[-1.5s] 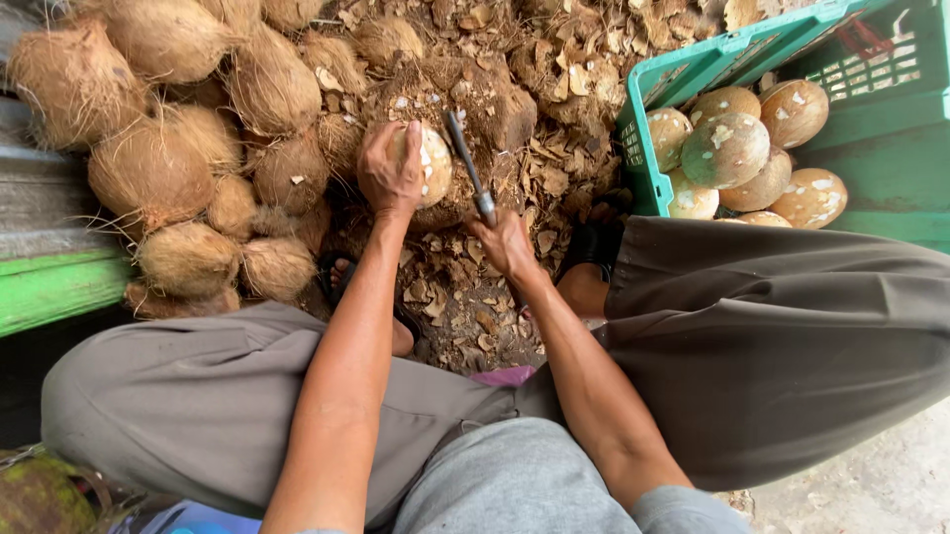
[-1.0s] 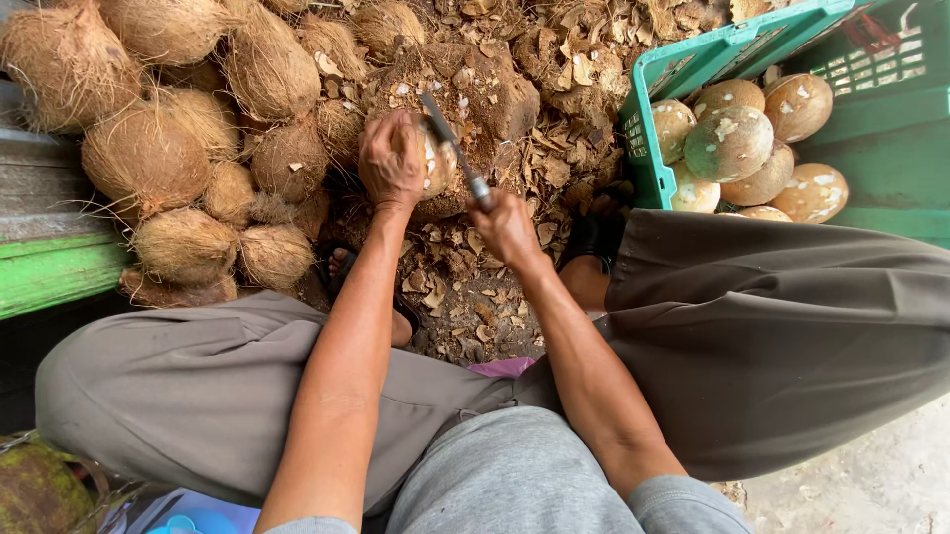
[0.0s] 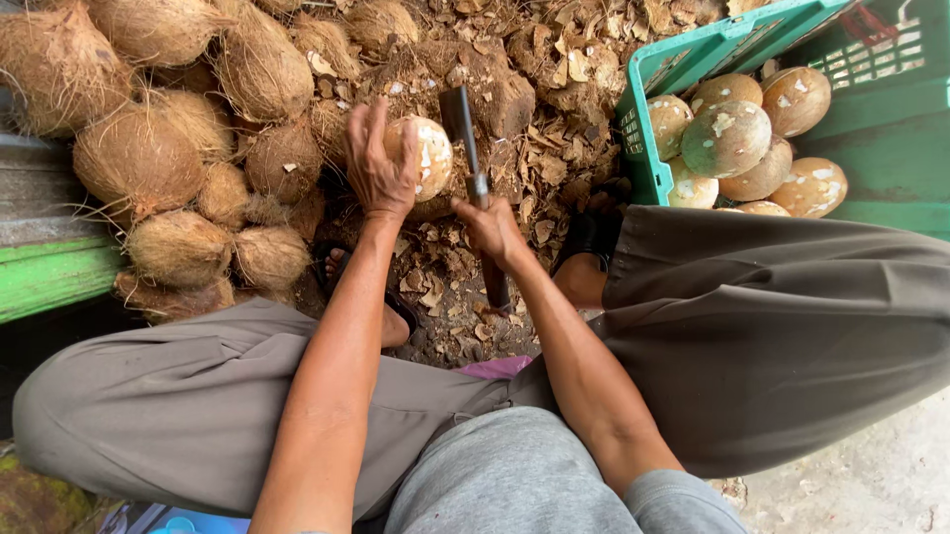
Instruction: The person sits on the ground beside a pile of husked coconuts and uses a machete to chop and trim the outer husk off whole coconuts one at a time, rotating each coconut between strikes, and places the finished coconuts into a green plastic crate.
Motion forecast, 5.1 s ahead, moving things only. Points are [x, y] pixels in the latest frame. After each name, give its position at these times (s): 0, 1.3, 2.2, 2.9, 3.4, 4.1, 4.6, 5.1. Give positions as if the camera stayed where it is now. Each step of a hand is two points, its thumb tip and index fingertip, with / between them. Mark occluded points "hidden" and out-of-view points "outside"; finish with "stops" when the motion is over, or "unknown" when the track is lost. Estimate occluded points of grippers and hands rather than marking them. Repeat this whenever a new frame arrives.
pale dehusked coconut: [414, 157] [417, 141] [417, 149] [417, 145] [416, 145] [414, 142] [416, 152] [409, 137]
machete with dark handle: [477, 175] [491, 168] [492, 173] [485, 170] [490, 173] [470, 175] [493, 156] [493, 152]
left hand: [412, 121]/[377, 91] [401, 106]/[382, 95] [407, 121]/[398, 101] [409, 113]/[397, 97] [404, 108]/[393, 96] [399, 105]/[402, 124] [434, 141]/[392, 119] [427, 101]/[394, 92]
right hand: [455, 197]/[471, 217] [484, 189]/[490, 207] [479, 197]/[476, 204] [480, 195]/[476, 208] [473, 192]/[489, 210] [467, 198]/[473, 214] [475, 186]/[495, 201] [477, 179]/[499, 199]

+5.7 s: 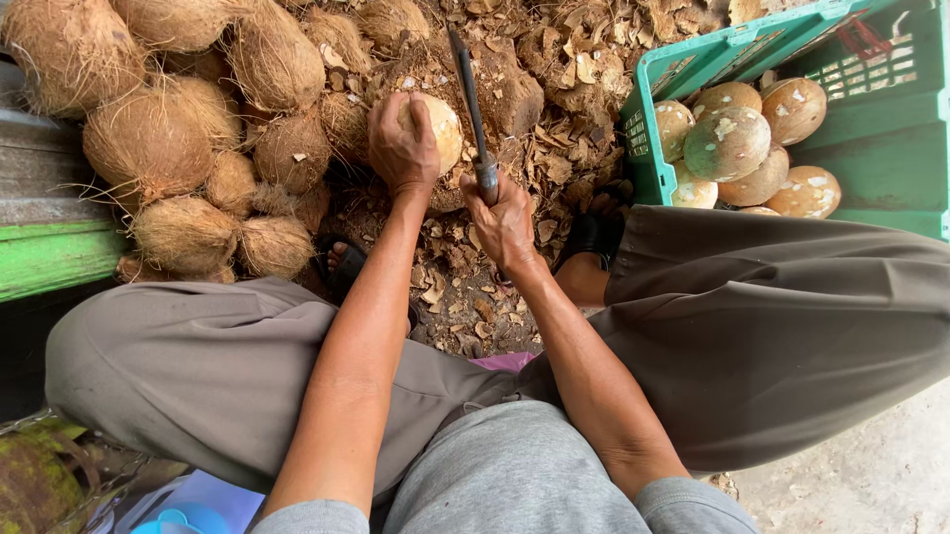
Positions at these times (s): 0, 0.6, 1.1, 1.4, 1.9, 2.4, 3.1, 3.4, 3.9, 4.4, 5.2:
pale dehusked coconut: [423, 135] [423, 140] [422, 132] [421, 136] [419, 131] [418, 133] [383, 158] [388, 154] [408, 144] [420, 146] [417, 146]
machete with dark handle: [484, 160] [474, 173] [504, 155] [500, 165] [483, 166] [485, 171] [465, 166] [467, 167] [450, 181] [467, 183] [481, 174]
left hand: [414, 93]/[411, 102] [416, 99]/[406, 105] [404, 79]/[407, 117] [400, 66]/[397, 81] [405, 81]/[407, 109] [407, 80]/[405, 108] [384, 123]/[368, 127] [357, 104]/[369, 131] [371, 109]/[388, 130] [393, 104]/[402, 131] [394, 97]/[398, 104]
right hand: [466, 183]/[482, 205] [474, 197]/[482, 210] [484, 182]/[491, 201] [479, 180]/[493, 203] [469, 194]/[485, 212] [475, 201]/[486, 211] [459, 200]/[473, 212] [458, 194]/[473, 212] [458, 202]/[465, 214] [470, 197]/[476, 216] [484, 194]/[480, 198]

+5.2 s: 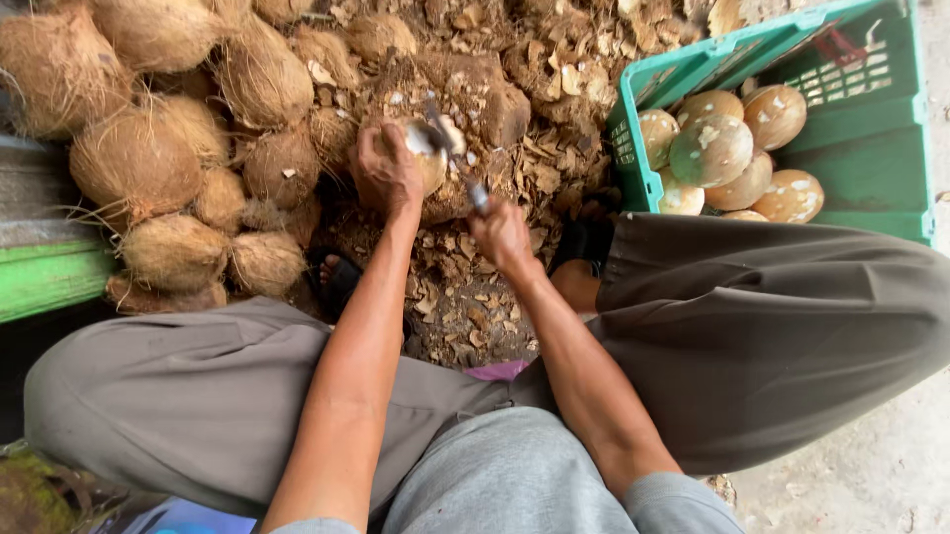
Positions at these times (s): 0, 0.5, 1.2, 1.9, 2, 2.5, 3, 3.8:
left hand: [384, 110]/[388, 117] [388, 112]/[388, 134] [395, 114]/[384, 120] [402, 116]/[380, 128] [408, 107]/[390, 118] [398, 105]/[404, 124] [413, 112]/[410, 122] [379, 105]/[389, 118]
right hand: [476, 203]/[472, 207] [461, 198]/[473, 222] [453, 203]/[466, 223] [466, 206]/[476, 222] [466, 203]/[480, 222] [472, 196]/[488, 217] [477, 198]/[487, 218] [468, 199]/[481, 219]

